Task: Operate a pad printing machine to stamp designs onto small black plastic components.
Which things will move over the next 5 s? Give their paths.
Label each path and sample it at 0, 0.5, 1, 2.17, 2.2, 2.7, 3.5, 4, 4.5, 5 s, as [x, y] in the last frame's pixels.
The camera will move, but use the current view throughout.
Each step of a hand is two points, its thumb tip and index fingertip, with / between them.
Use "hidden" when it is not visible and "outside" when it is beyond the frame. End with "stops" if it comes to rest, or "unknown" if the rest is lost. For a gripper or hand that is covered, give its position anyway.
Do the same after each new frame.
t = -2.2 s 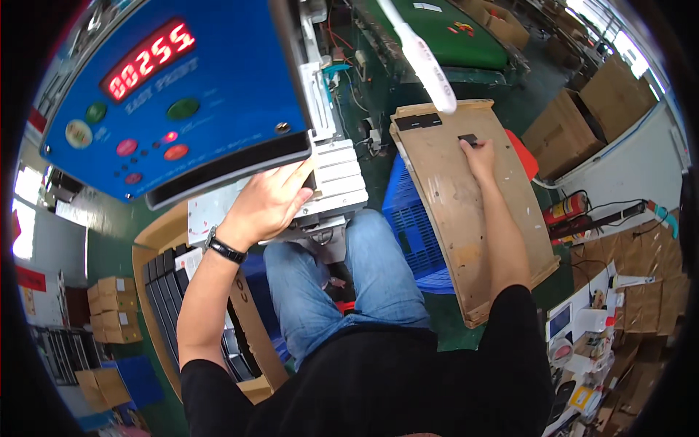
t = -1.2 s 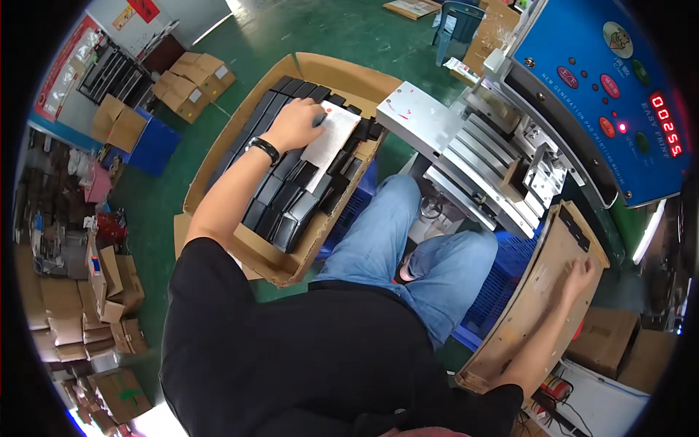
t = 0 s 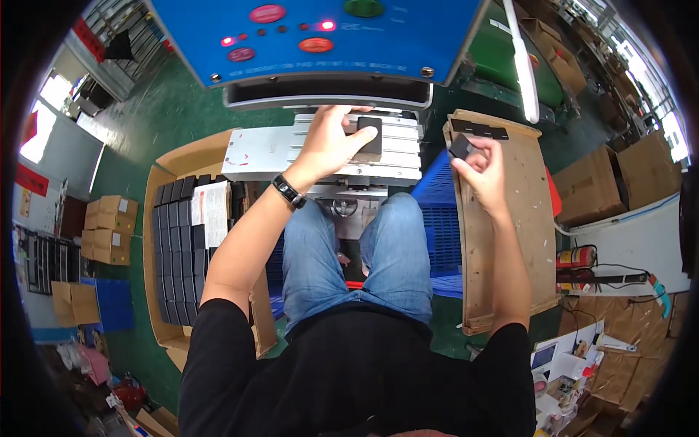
small black plastic part: [461, 146] [468, 150] [476, 138] [466, 139] stops
small black plastic part: [369, 135] [370, 135] [370, 135] [370, 135] [370, 135] [431, 127] [489, 146] [485, 153] stops
small black plastic part: hidden hidden hidden [205, 198] [205, 194] [371, 135] stops
small black plastic part: hidden hidden hidden hidden hidden [211, 205] [210, 205] [210, 205] [224, 210] [328, 235]
left hand: [361, 134]/[362, 114] [361, 200]/[371, 166] [216, 210]/[205, 200] [212, 211]/[201, 182] [215, 208]/[204, 178] [375, 161]/[379, 118] [236, 212]/[231, 189] [216, 217]/[214, 191] [233, 221]/[221, 210] [320, 256]/[307, 240]
right hand: [455, 164]/[472, 146] [461, 151]/[481, 150] [468, 139]/[487, 135] [404, 161]/[411, 143] [402, 160]/[408, 142] [434, 151]/[447, 134] [501, 149]/[507, 148] [489, 162]/[489, 158] [522, 261]/[538, 255] [505, 318]/[500, 301]

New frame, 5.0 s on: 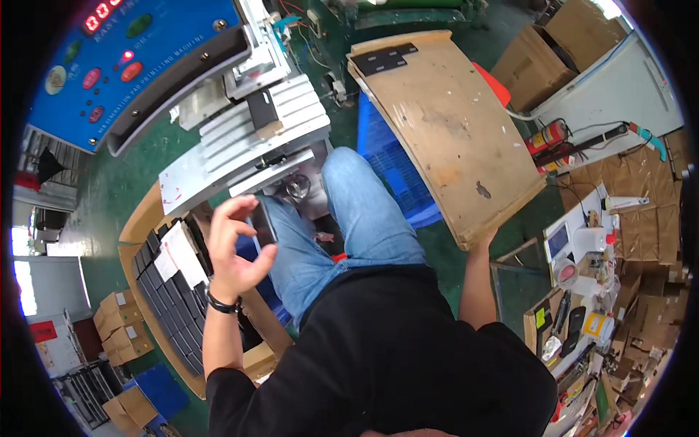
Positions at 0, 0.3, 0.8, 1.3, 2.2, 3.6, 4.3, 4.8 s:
flat cardboard tray: [450, 133] [449, 128] [446, 120] [447, 129] [452, 163] [437, 153] stops
small black plastic part: [262, 108] [262, 108] [262, 108] [262, 108] [262, 108] [444, 84] [431, 73] [422, 70]
small black plastic part: [262, 224] [263, 233] [283, 241] [284, 240] [297, 233] [254, 119] [272, 108] [272, 108]
left hand: [271, 247]/[251, 239] [278, 253]/[259, 248] [305, 249]/[285, 245] [304, 247]/[282, 243] [313, 253]/[305, 229] [285, 162]/[270, 117] [194, 274]/[180, 263] [167, 248]/[150, 225]
right hand: [499, 217]/[486, 203] [507, 212]/[490, 198] [498, 199]/[485, 187] [497, 209]/[487, 197] [511, 248]/[500, 238] [435, 89]/[455, 80] [423, 76]/[430, 59] [441, 94]/[455, 79]

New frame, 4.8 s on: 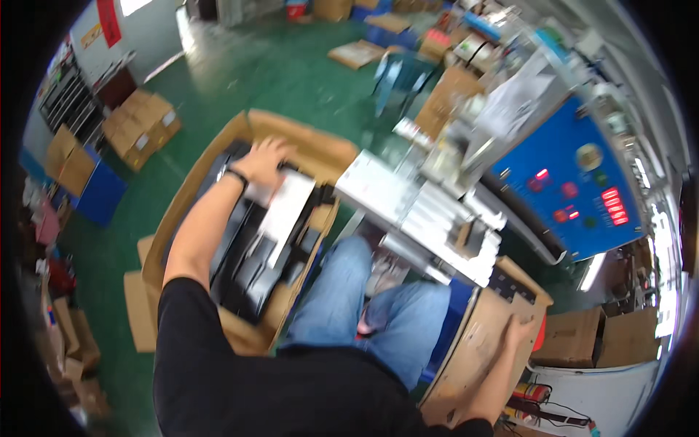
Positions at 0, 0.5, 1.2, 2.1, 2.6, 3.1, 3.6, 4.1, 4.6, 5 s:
small black plastic part: [474, 237] [474, 237] [474, 237] [474, 237] [525, 308] [516, 299] stops
small black plastic part: hidden [280, 186] [336, 191] [432, 221] [468, 242] [475, 239] [475, 239] [475, 239] [477, 235] [511, 270]
small black plastic part: hidden hidden hidden hidden hidden hidden hidden [291, 180] [380, 200] [478, 244]
left hand: [280, 174]/[292, 145] [275, 194]/[289, 175] [326, 210]/[341, 172] [412, 237]/[439, 200] [453, 261]/[473, 234] [340, 226]/[352, 205] [281, 175]/[294, 156] [291, 197]/[294, 171] [366, 222]/[372, 192] [456, 256]/[478, 228]
right hand: [518, 318]/[534, 318] [511, 335]/[525, 334] [492, 284]/[495, 286] [463, 260]/[479, 245] [513, 309]/[521, 310] [505, 302]/[496, 299] [520, 316]/[527, 314] [511, 290]/[522, 278] [467, 261]/[483, 231] [493, 287]/[515, 280]

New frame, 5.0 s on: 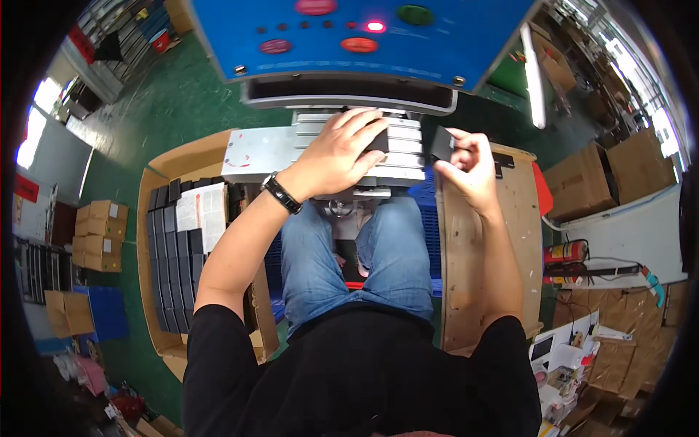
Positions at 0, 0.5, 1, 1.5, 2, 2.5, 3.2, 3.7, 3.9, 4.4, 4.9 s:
small black plastic part: [442, 143] [510, 176] [506, 171] stops
small black plastic part: [377, 138] [370, 134] [370, 134] [370, 134] [370, 134] [377, 130] [535, 190] [518, 163] stops
small black plastic part: hidden hidden hidden [191, 183] [187, 186] [269, 156] [371, 134] [375, 137] [372, 146] [375, 134] [375, 134]
left hand: [371, 163]/[378, 122] [354, 222]/[363, 180] [185, 193]/[182, 165] [186, 201]/[189, 174] [186, 198]/[187, 172] [279, 178]/[266, 128] [368, 154]/[381, 121] [367, 156]/[381, 121] [372, 173]/[378, 132] [247, 205]/[242, 185] [156, 200]/[152, 196]
right hand: [439, 170]/[460, 151] [508, 174]/[524, 174] [512, 185]/[520, 177] [518, 184]/[526, 169] [414, 162]/[426, 138] [389, 164]/[403, 131] [526, 189]/[540, 190] [524, 173]/[533, 172] [530, 179]/[538, 174] [536, 177]/[539, 170] [535, 183]/[536, 172]

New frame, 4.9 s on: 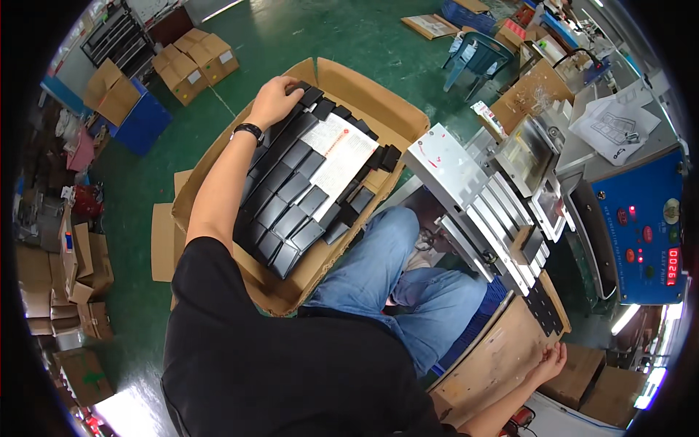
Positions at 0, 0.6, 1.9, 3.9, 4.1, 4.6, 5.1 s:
small black plastic part: hidden hidden [352, 172] [534, 244] stops
small black plastic part: hidden hidden hidden [342, 169] [342, 169] [326, 163] [358, 150]
left hand: [298, 92]/[295, 85] [309, 103]/[313, 85] [340, 181]/[354, 155] [493, 298]/[515, 275] [447, 274]/[466, 263] [314, 166]/[344, 163] [352, 172]/[364, 136]
right hand: [556, 350]/[563, 343] [548, 355]/[551, 349] [542, 294]/[553, 281] [541, 344]/[555, 335] [545, 324]/[557, 314] [528, 282]/[539, 275] [529, 284]/[540, 278]

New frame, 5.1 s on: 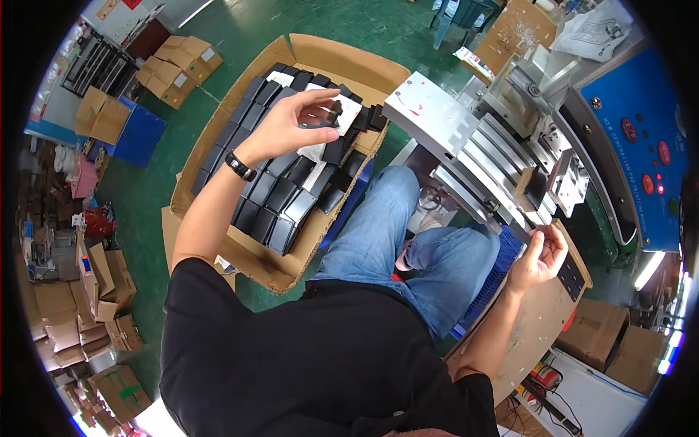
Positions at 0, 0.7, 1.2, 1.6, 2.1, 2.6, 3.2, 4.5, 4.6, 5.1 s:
small black plastic part: [536, 187] [536, 187] [563, 221] [531, 277] [538, 263] stops
small black plastic part: [331, 113] [433, 139] [532, 184] [537, 185] [537, 185] [537, 185] [537, 185] [547, 274] stops
small black plastic part: [327, 122] [327, 122] [327, 122] [327, 122] [327, 122] [332, 117] [375, 110] [528, 182] stops
small black plastic part: hidden hidden hidden [336, 149] [336, 149] [336, 149] [336, 149] [336, 149] [336, 149] [333, 135]
left hand: [331, 136]/[339, 99] [411, 162]/[439, 123] [511, 196]/[538, 170] [498, 242]/[527, 211] [320, 118]/[341, 94] [315, 127]/[340, 122] [370, 134]/[378, 104] [336, 132]/[352, 103] [327, 142]/[344, 115] [329, 149]/[347, 122]
right hand: [540, 233]/[551, 226] [534, 224]/[552, 218] [535, 234]/[556, 231] [519, 276]/[533, 285] [527, 267]/[548, 272] [540, 274]/[562, 274] [528, 221]/[543, 210] [543, 286]/[550, 286] [544, 286]/[552, 285] [558, 283]/[568, 279]

